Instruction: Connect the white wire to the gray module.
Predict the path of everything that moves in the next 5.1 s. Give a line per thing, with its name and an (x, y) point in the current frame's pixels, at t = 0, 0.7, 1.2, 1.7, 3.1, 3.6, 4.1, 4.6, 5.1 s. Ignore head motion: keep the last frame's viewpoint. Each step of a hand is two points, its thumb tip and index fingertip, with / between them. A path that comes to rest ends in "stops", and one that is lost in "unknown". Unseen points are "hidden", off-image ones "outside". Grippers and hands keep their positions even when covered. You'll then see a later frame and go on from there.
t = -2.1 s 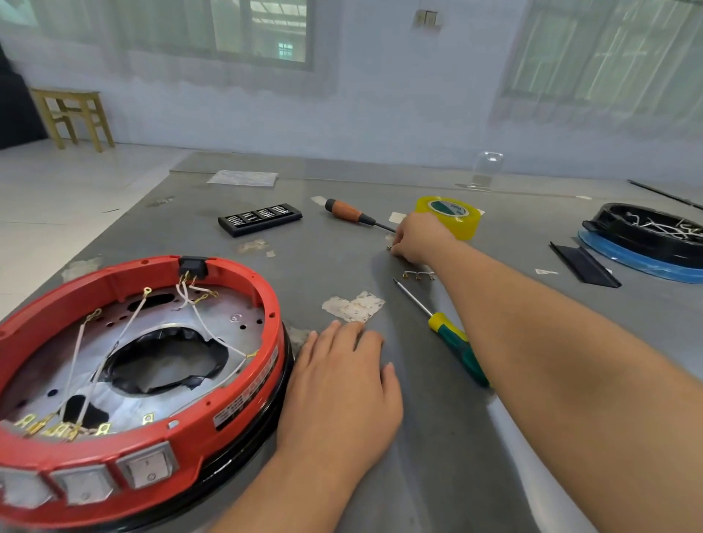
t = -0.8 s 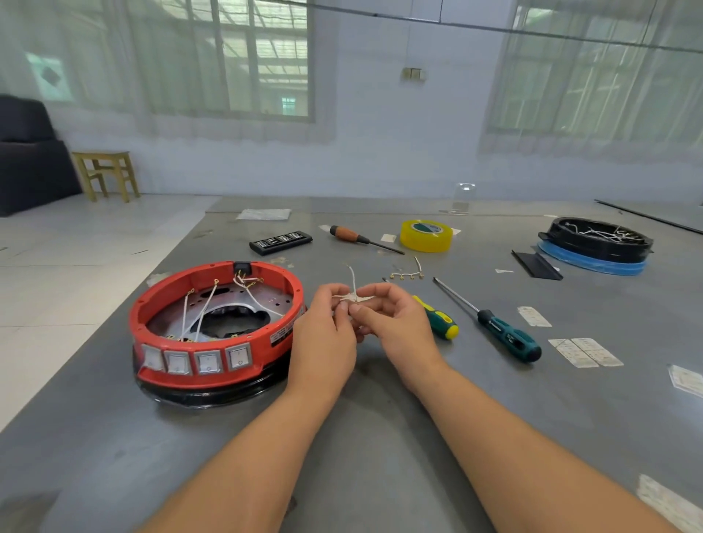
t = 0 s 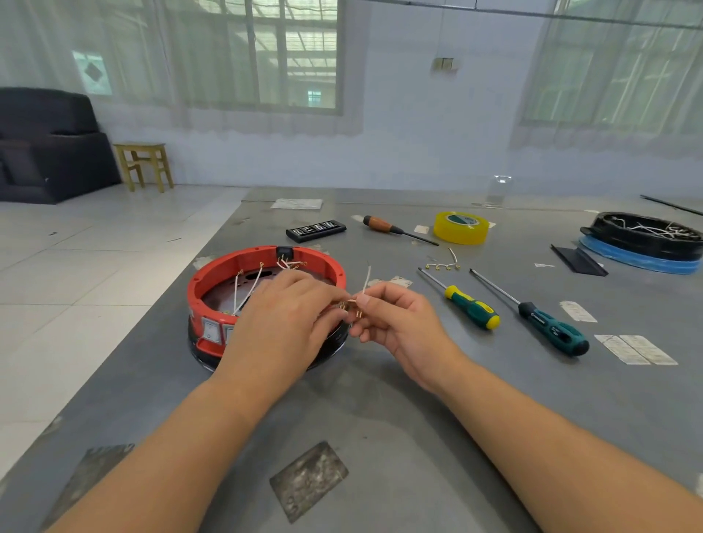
red round appliance housing: (264, 302) (271, 309) (277, 309) (295, 311) (300, 313) (313, 245) (305, 242) (316, 241) (324, 240)
short white wire: (359, 297) (358, 307) (362, 305) (362, 297) (347, 301) (361, 298) (346, 310) (347, 303) (325, 278)
left hand: (339, 312)/(342, 299) (284, 333)/(277, 314) (306, 319)/(297, 316) (337, 328)/(320, 319) (242, 285)/(228, 299) (266, 275)/(223, 233) (275, 305)/(255, 281) (287, 303)/(242, 261) (287, 299)/(242, 257)
right hand: (356, 302)/(353, 305) (354, 308)/(354, 313) (355, 306)/(358, 313) (354, 298)/(353, 302) (350, 302)/(339, 305) (366, 298)/(358, 298) (351, 309)/(349, 309) (349, 302)/(341, 300) (328, 286)/(329, 282)

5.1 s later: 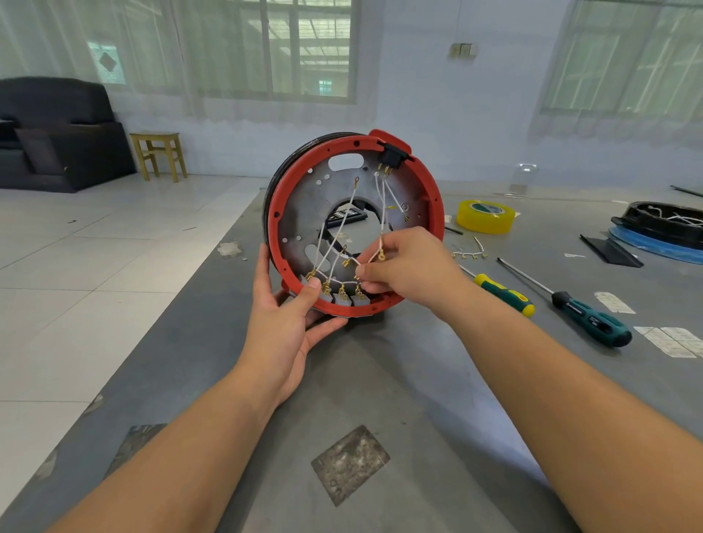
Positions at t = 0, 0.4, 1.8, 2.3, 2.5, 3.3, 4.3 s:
right hand: (361, 271)/(362, 266) (356, 269)/(347, 264) (347, 270)/(346, 273) (343, 279)/(345, 279) (345, 281)/(345, 281) stops

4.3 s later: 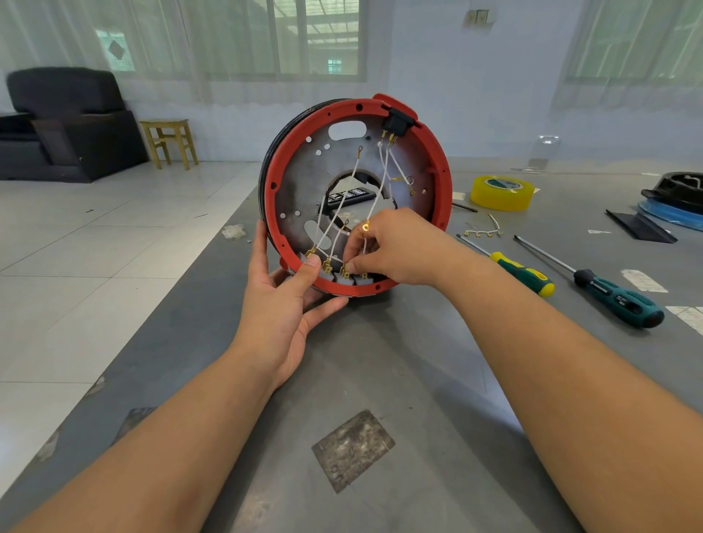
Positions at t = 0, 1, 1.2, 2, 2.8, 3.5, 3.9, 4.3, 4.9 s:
red round appliance housing: (356, 197) (346, 198) (346, 198) (348, 198) (344, 198) (342, 198) (335, 195) stops
short white wire: (364, 249) (346, 249) stops
left hand: (319, 261)/(269, 217) (296, 249)/(287, 226) (298, 249)/(289, 228) (300, 250)/(287, 226) (295, 248)/(284, 225) (294, 247)/(283, 227) (299, 250)/(269, 241) (299, 249)/(267, 242) (305, 252)/(277, 242)
right hand: (348, 265)/(348, 261) (348, 260)/(336, 259) (350, 258)/(338, 256) (344, 258)/(341, 254) (342, 261)/(336, 257) (343, 262)/(330, 244) (343, 273)/(351, 235) (333, 288)/(339, 256) (345, 263)/(357, 246)

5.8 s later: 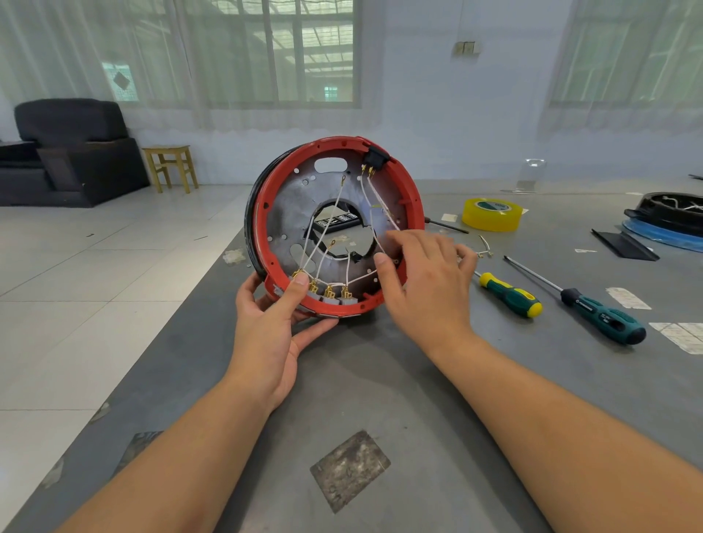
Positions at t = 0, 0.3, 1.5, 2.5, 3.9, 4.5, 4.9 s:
red round appliance housing: (334, 226) (333, 226) (333, 225) (346, 265) (344, 301) (347, 301) (339, 303)
left hand: (306, 278)/(273, 266) (307, 277)/(274, 267) (308, 276)/(275, 268) (304, 273)/(268, 265) (340, 318)/(347, 299) (363, 315)/(370, 299) (369, 321)/(368, 302)
right hand: (383, 253)/(390, 236) (383, 262)/(392, 237) (343, 286)/(333, 251) (353, 312)/(355, 295) (359, 313)/(376, 311) (377, 309)/(371, 302) (382, 309)/(372, 299)

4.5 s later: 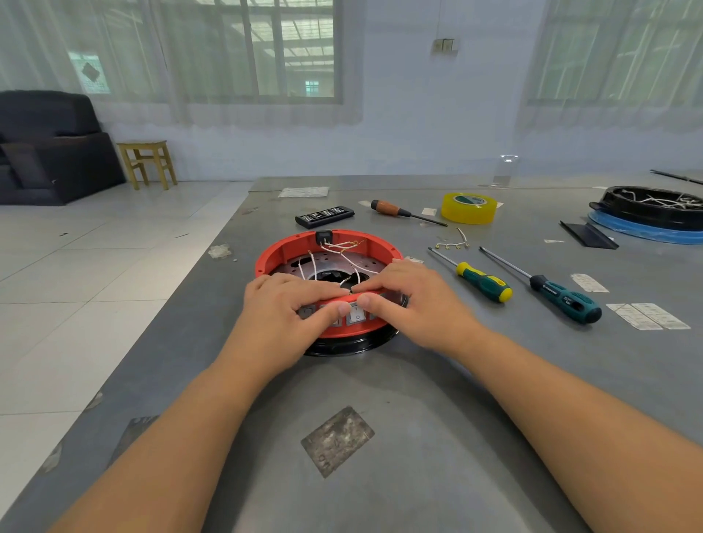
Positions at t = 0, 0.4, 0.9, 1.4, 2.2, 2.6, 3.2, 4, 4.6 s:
red round appliance housing: (332, 290) (324, 293) (322, 292) (320, 292) (303, 293) stops
white wire with several brass terminals: (455, 242) (455, 242) (455, 242) (455, 242) (455, 242) (456, 240) (447, 247) (477, 244) (365, 245)
yellow and green screwdriver: (475, 277) (475, 277) (475, 277) (479, 280) (518, 296) stops
left hand: (347, 301)/(354, 286) (353, 306)/(351, 289) (350, 306)/(349, 292) (347, 303)/(345, 291) (441, 301)/(449, 277) (457, 297)/(446, 289) (458, 294)/(448, 288) (415, 266)/(418, 250) (331, 248)/(338, 251)
right hand: (360, 296)/(354, 290) (365, 296)/(356, 287) (373, 288)/(363, 266) (488, 294)/(475, 274) (455, 297)/(436, 282) (478, 236)/(470, 234) (448, 246)/(449, 246) (436, 256)/(431, 254) (386, 249)/(411, 221)

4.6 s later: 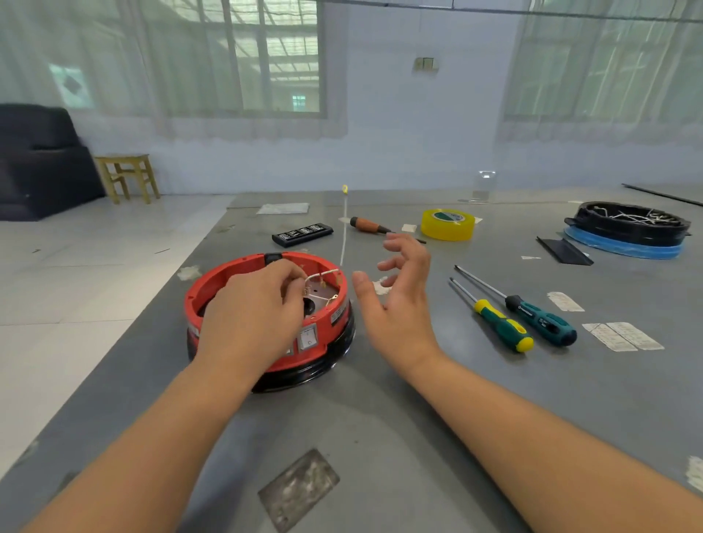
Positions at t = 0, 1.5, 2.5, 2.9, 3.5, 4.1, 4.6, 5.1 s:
white wire with several brass terminals: (335, 270) (329, 287) (325, 291) (323, 292) (324, 291) stops
left hand: (298, 275)/(305, 277) (299, 301)/(309, 290) (317, 315)/(308, 298) (314, 319)/(306, 299) (314, 318)/(306, 296) (310, 319)/(304, 298) (312, 310)/(298, 297) (310, 310)/(294, 299)
right hand: (355, 275)/(380, 246) (324, 286)/(320, 292) (321, 287)/(314, 294) (322, 288)/(316, 299) (325, 287)/(321, 297) (319, 296)/(317, 301) stops

